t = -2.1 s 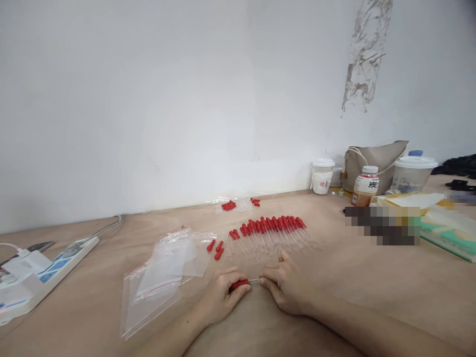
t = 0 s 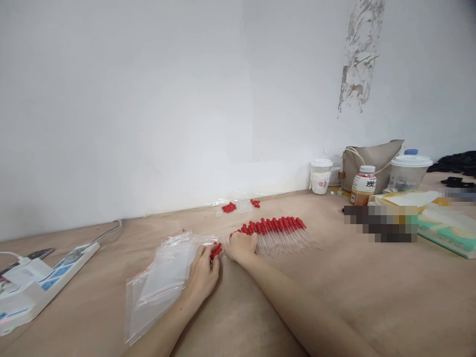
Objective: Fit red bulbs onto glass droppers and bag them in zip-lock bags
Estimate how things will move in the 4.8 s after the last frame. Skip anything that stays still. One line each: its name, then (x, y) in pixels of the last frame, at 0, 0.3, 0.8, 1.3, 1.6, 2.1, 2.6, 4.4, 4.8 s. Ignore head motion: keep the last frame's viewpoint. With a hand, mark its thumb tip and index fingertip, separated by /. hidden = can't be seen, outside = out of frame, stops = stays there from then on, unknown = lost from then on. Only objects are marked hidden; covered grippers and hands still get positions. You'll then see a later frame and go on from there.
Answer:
red rubber bulb: (216, 253) (225, 260) (244, 268) (245, 271) (250, 280) (246, 282) (247, 276) hidden hidden
glass dropper tube: (230, 243) (243, 240) (263, 260) (259, 271) (262, 276) (260, 279) (258, 276) hidden hidden
red rubber bulb: (218, 247) (218, 247) (218, 247) (218, 247) (218, 247) (218, 247) (218, 247) (222, 249) (241, 262)
left hand: (216, 256)/(220, 250) (224, 264)/(229, 261) (248, 270)/(251, 265) (249, 273)/(252, 273) (252, 280)/(256, 286) (253, 281)/(255, 286) (250, 278)/(255, 276) (218, 253)/(221, 243) (239, 264)/(245, 257)
right hand: (228, 245)/(233, 246) (245, 241)/(249, 249) (275, 262)/(269, 265) (271, 273)/(264, 277) (272, 272)/(264, 277) (269, 274)/(272, 285) (268, 275)/(270, 283) (236, 245)/(237, 248) (279, 255)/(269, 249)

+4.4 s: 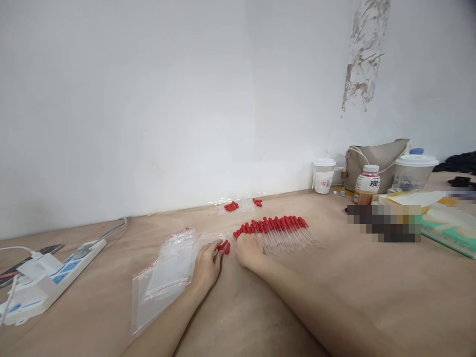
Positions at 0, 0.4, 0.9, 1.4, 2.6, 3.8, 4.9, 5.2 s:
red rubber bulb: (225, 246) (243, 258) (246, 264) (253, 275) (254, 261) hidden hidden hidden
glass dropper tube: hidden (271, 253) (263, 262) (264, 272) (267, 265) hidden hidden hidden
red rubber bulb: (220, 247) (220, 247) (220, 247) (220, 247) hidden (215, 245) (212, 245) (234, 257)
left hand: (220, 250)/(223, 241) (241, 262)/(247, 255) (249, 267)/(252, 264) (256, 275)/(258, 279) (241, 263)/(243, 253) (216, 247)/(219, 239) (216, 245)/(216, 244) (237, 259)/(236, 257)
right hand: (238, 243)/(239, 246) (280, 253)/(271, 247) (277, 263)/(273, 267) (276, 266)/(268, 273) (275, 264)/(275, 269) (232, 242)/(234, 243) (230, 236)/(231, 235) (259, 236)/(253, 233)

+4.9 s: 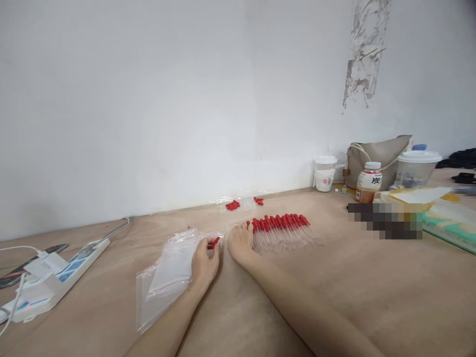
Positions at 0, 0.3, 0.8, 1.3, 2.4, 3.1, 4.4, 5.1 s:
red rubber bulb: (213, 243) (236, 255) (250, 262) (250, 266) (248, 260) (232, 226) hidden hidden
glass dropper tube: hidden (255, 236) (262, 260) (260, 265) (259, 260) (240, 240) hidden hidden
clear zip-lock bag: (209, 239) (209, 239) (209, 239) (209, 239) (209, 239) (209, 239) (209, 239) (213, 259)
left hand: (217, 244)/(218, 243) (239, 257)/(238, 255) (250, 266)/(254, 261) (253, 268)/(253, 269) (252, 261)/(254, 259) (238, 226)/(231, 222) (239, 291)/(239, 265) (213, 261)/(219, 258)
right hand: (232, 234)/(232, 233) (260, 234)/(255, 231) (276, 260)/(268, 262) (273, 262)/(266, 266) (270, 260)/(266, 266) (276, 264)/(285, 271) (287, 289)/(269, 270) (287, 288)/(272, 269)

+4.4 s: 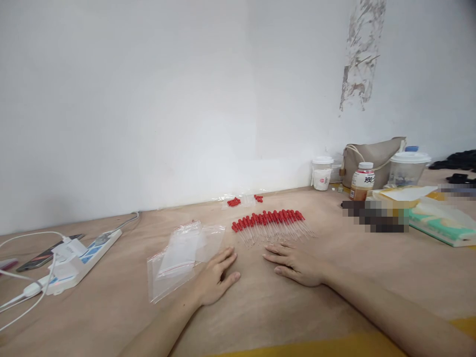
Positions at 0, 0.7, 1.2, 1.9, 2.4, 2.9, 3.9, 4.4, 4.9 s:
clear zip-lock bag: (210, 242) (214, 238) (254, 267) (252, 273) (256, 273) (263, 272) (265, 269) (269, 267) (269, 266)
glass dropper with red bulb: hidden hidden hidden hidden hidden hidden (288, 209) (295, 242) (278, 258)
left hand: (238, 272)/(238, 252) (215, 247)/(220, 246) (235, 281)/(244, 263) (241, 296)/(251, 268) (242, 294)/(251, 264) (249, 289)/(255, 264) (245, 290)/(255, 269) (250, 288)/(257, 264) (251, 288)/(257, 262)
right hand: (279, 271)/(264, 256) (279, 270)/(267, 255) (286, 257)/(274, 253) (292, 313)/(262, 276) (290, 309)/(267, 286) (291, 294)/(285, 290) (287, 215)/(290, 202) (294, 238)/(301, 231) (288, 261)/(289, 256)

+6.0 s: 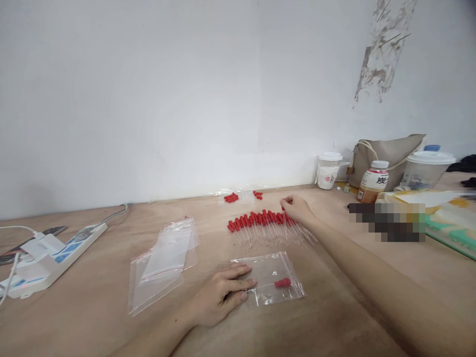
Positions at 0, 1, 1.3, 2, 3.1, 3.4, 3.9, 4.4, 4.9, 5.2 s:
glass dropper with red bulb: (284, 211) (284, 273) (271, 282) stops
glass dropper with red bulb: hidden hidden hidden (287, 215) (290, 258) (274, 272) (267, 279) stops
glass dropper with red bulb: hidden hidden hidden hidden hidden hidden hidden (284, 217) (282, 214) (301, 213)
left hand: (247, 296)/(259, 283) (246, 297)/(255, 270) (246, 296)/(257, 277) (246, 297)/(258, 280) (246, 296)/(255, 268) (246, 296)/(255, 269) stops
right hand: (280, 203)/(280, 206) (294, 268)/(294, 267) (294, 267)/(293, 277) (284, 213)/(287, 212) (301, 249)/(303, 248) (290, 266)/(290, 264) (295, 229)/(295, 229) (285, 222)/(285, 218) (279, 216)/(282, 216) (297, 211)/(299, 221)

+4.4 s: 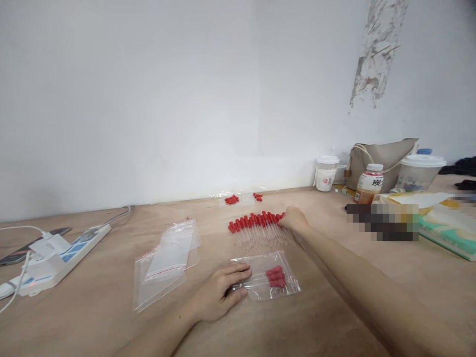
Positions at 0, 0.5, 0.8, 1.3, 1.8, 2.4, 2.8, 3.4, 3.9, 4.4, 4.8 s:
glass dropper with red bulb: (283, 218) (281, 215) (298, 213) (306, 242) (298, 248) (268, 269) (264, 272) stops
glass dropper with red bulb: hidden hidden hidden hidden hidden hidden hidden (283, 220) (307, 235) (283, 252) (268, 267)
right hand: (284, 223)/(284, 219) (278, 217)/(281, 217) (295, 212)/(296, 221) (300, 238)/(310, 232) (298, 242)/(303, 241) (283, 262)/(281, 264) (295, 233)/(295, 232) (286, 225)/(285, 217) (303, 232)/(312, 222) (287, 247)/(290, 247) (280, 263)/(279, 266)

